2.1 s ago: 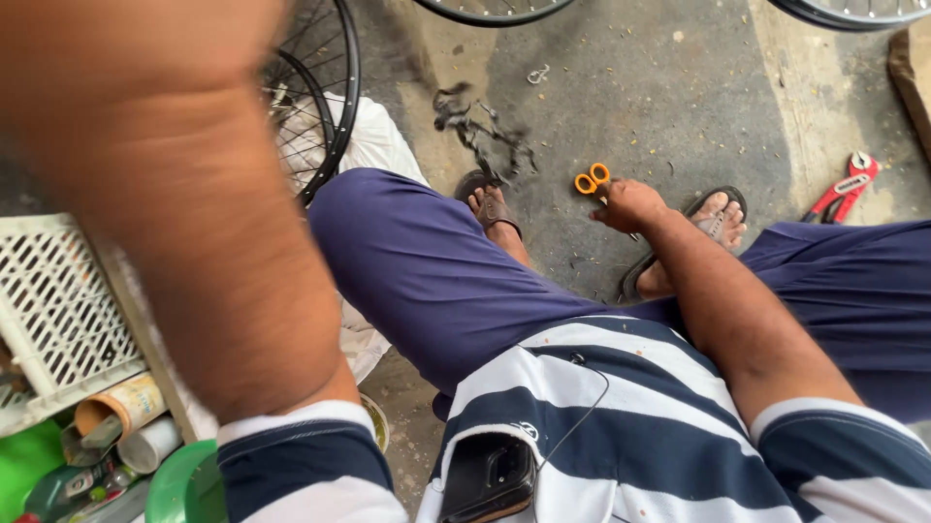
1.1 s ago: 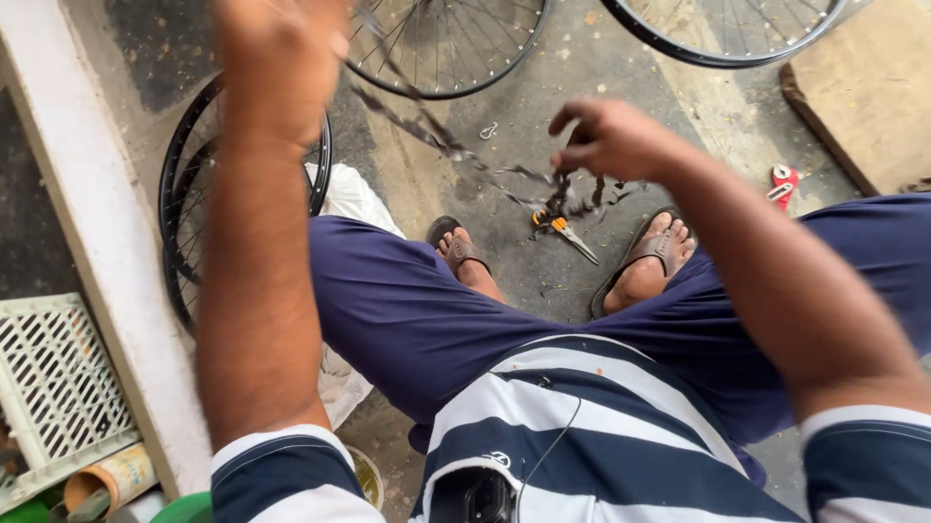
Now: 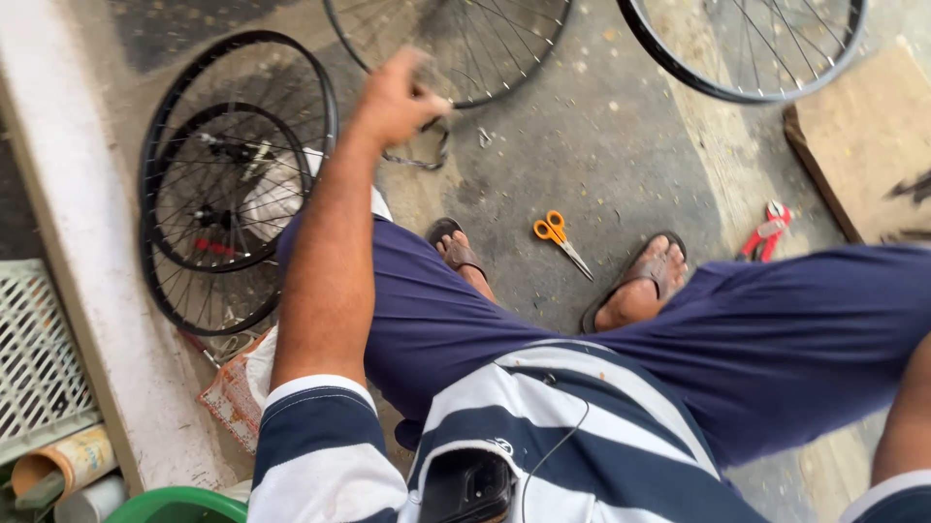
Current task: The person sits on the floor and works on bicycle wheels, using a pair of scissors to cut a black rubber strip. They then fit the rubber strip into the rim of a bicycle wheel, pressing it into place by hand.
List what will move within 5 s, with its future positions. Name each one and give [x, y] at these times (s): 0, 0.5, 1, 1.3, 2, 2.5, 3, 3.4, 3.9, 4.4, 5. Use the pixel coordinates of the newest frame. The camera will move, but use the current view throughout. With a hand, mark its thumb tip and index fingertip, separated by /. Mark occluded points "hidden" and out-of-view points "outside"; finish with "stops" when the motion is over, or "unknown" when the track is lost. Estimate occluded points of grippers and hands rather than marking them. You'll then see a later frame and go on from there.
black rubber strip: [433, 148] [553, 161] [622, 98] [632, 91] [647, 71] [520, 129] [487, 133] [600, 159] [606, 127] [658, 103] [538, 157]
left hand: [443, 107]/[424, 60] [537, 168]/[537, 145] [401, 63]/[398, 92] [387, 59]/[380, 82] [364, 27]/[365, 62] [521, 92]/[528, 66] [404, 16]/outside [554, 107]/[561, 112] [570, 158]/[573, 163] [572, 167]/[578, 176] [529, 104]/[546, 101]
right hand: [881, 91]/[869, 70] [583, 189]/[563, 159] [856, 115]/[821, 144] [890, 107]/[855, 145] [920, 85]/[912, 100] [519, 165]/[503, 155] [577, 251]/[562, 259] [630, 124]/[620, 113] [654, 92]/[655, 86] [776, 22]/[786, 29] [551, 200]/[540, 202]

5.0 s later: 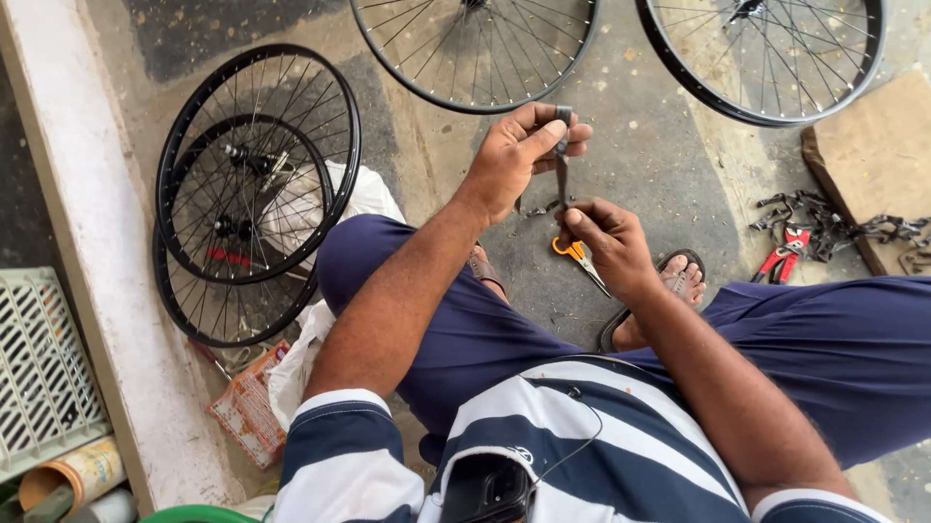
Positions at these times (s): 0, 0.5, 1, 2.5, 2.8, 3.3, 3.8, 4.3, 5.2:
black rubber strip: [561, 174] [534, 163] [519, 161] [667, 130] [583, 159] [569, 164] [569, 154] stops
left hand: [555, 124]/[571, 121] [478, 70]/[491, 67] [445, 53]/[455, 48] [605, 187]/[608, 198] [585, 131]/[609, 116] [558, 115]/[558, 74] [552, 107]/[554, 60] [538, 102]/[538, 55] [533, 97]/[541, 61]
right hand: [573, 216]/[561, 217] [584, 246]/[573, 253] [586, 264]/[576, 267] [740, 61]/[737, 68] [614, 167]/[583, 160] [575, 216]/[574, 222] [601, 192]/[593, 186] [580, 214]/[582, 200] [588, 197]/[579, 188]

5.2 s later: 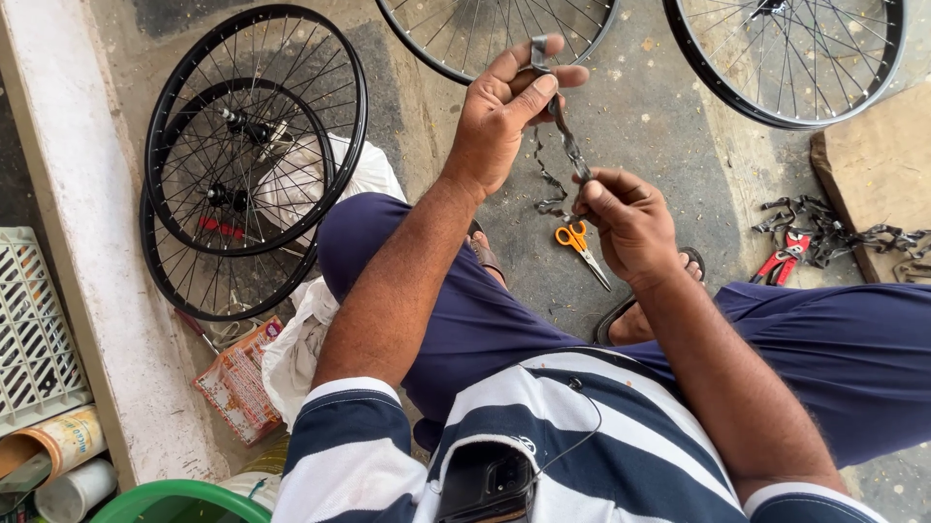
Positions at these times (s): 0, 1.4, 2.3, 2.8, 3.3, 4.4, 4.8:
black rubber strip: [570, 145] [604, 179] [689, 145] [686, 140] [562, 146] [550, 139] [569, 191]
left hand: [544, 81]/[555, 44] [568, 93]/[568, 114] [632, 221]/[631, 227] [629, 222]/[634, 231] [534, 93]/[548, 68] [518, 87]/[532, 74] [551, 168]/[575, 172]
right hand: [592, 189]/[583, 179] [625, 174]/[606, 175] [751, 59]/[747, 62] [763, 34]/[762, 33] [586, 183]/[569, 190] [577, 174]/[561, 191] [569, 178]/[559, 166]

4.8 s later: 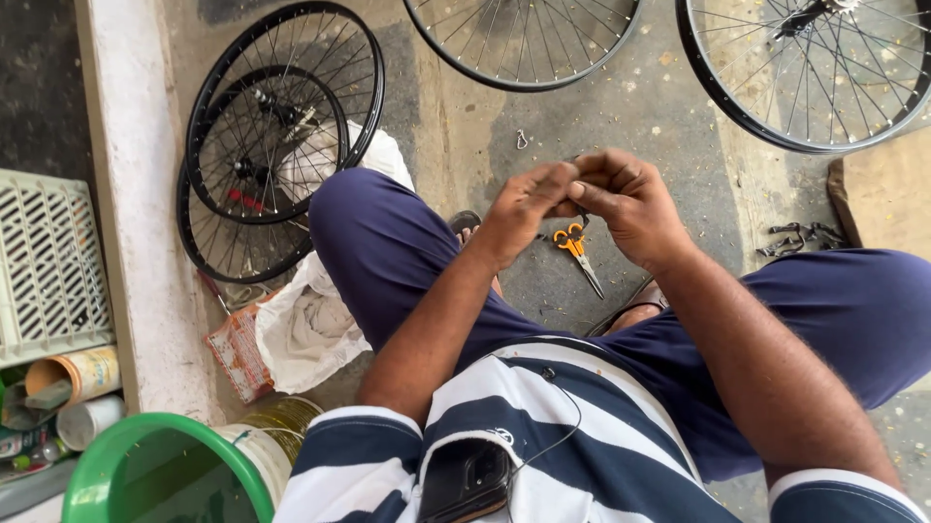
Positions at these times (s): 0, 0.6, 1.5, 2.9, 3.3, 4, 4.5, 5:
black rubber strip: [576, 196] [546, 161] [605, 176] [563, 143] [531, 131] [616, 172] [636, 177] [664, 181]
left hand: [559, 171]/[585, 178] [527, 115]/[513, 138] [566, 169]/[589, 180] [540, 97]/[556, 86] [483, 57]/[495, 54] [586, 208]/[597, 201] [595, 231]/[600, 237] [610, 251]/[599, 258]
right hand: [577, 184]/[568, 171] [575, 194]/[566, 200] [635, 137]/[620, 131] [577, 189]/[568, 191] [569, 193]/[566, 208] [646, 127]/[628, 118] [686, 108]/[673, 105] [748, 71]/[738, 73]

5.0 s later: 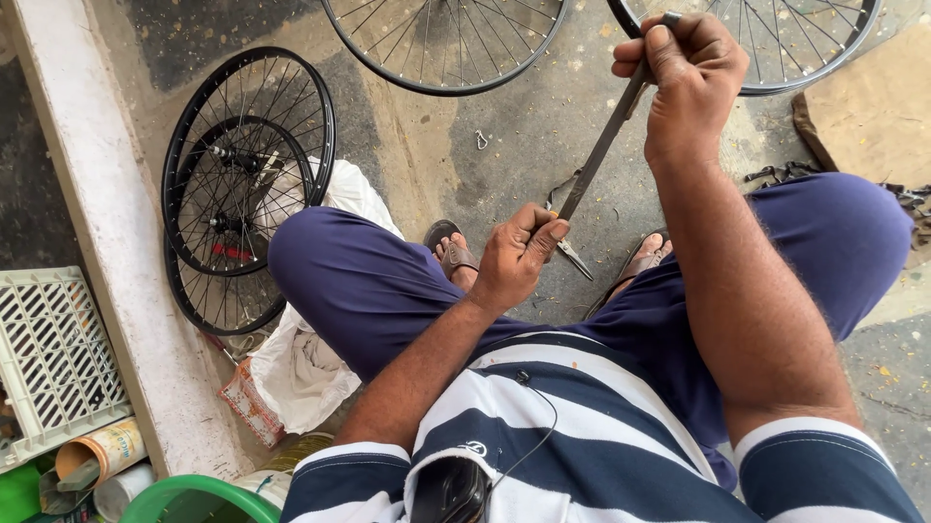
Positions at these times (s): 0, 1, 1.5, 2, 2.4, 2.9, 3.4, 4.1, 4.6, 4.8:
black rubber strip: [601, 148] [514, 143] [464, 124] [465, 130] [552, 143] [579, 143] [580, 145] [482, 130] [467, 133] [460, 135]
left hand: [563, 228]/[557, 236] [494, 115]/[504, 108] [408, 61]/[418, 62] [401, 54]/[413, 61] [521, 185]/[549, 178] [552, 214]/[554, 221] [538, 172]/[553, 169] [423, 69]/[430, 52] [370, 58]/[373, 39] [367, 60]/[372, 42]
right hand: [657, 22]/[649, 27] [540, 146]/[524, 135] [508, 170]/[508, 186] [511, 182]/[505, 197] [569, 97]/[545, 91] [614, 54]/[609, 64] [598, 61]/[604, 64] [526, 177]/[534, 189] [530, 180]/[535, 176] [532, 186]/[526, 183]

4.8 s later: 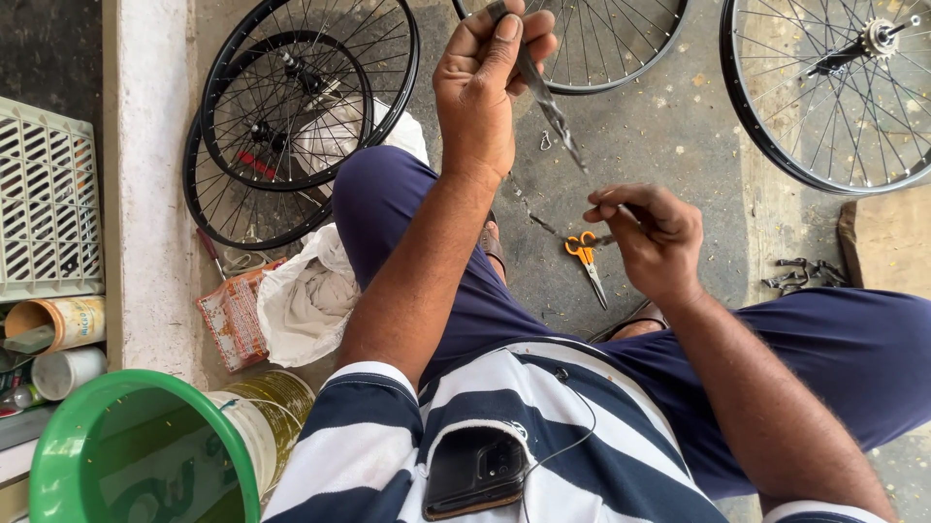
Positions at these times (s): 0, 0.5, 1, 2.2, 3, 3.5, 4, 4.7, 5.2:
black rubber strip: [564, 134] [563, 140] [567, 134] [651, 187] [634, 200] [602, 171] [579, 148] [601, 204] [574, 157]
left hand: [508, 26]/[520, 10] [515, 29]/[530, 13] [535, 38]/[545, 21] [616, 218]/[625, 226] [626, 184]/[648, 182] [588, 103]/[610, 86] [553, 67]/[567, 51] [596, 178]/[602, 170] [524, 99]/[523, 72]
right hand: [609, 207]/[605, 202] [599, 211]/[604, 179] [595, 201]/[588, 203] [693, 146]/[693, 146] [725, 125]/[750, 114] [624, 192]/[594, 199] [604, 210]/[594, 224] [604, 193]/[603, 184] [690, 183]/[716, 158]

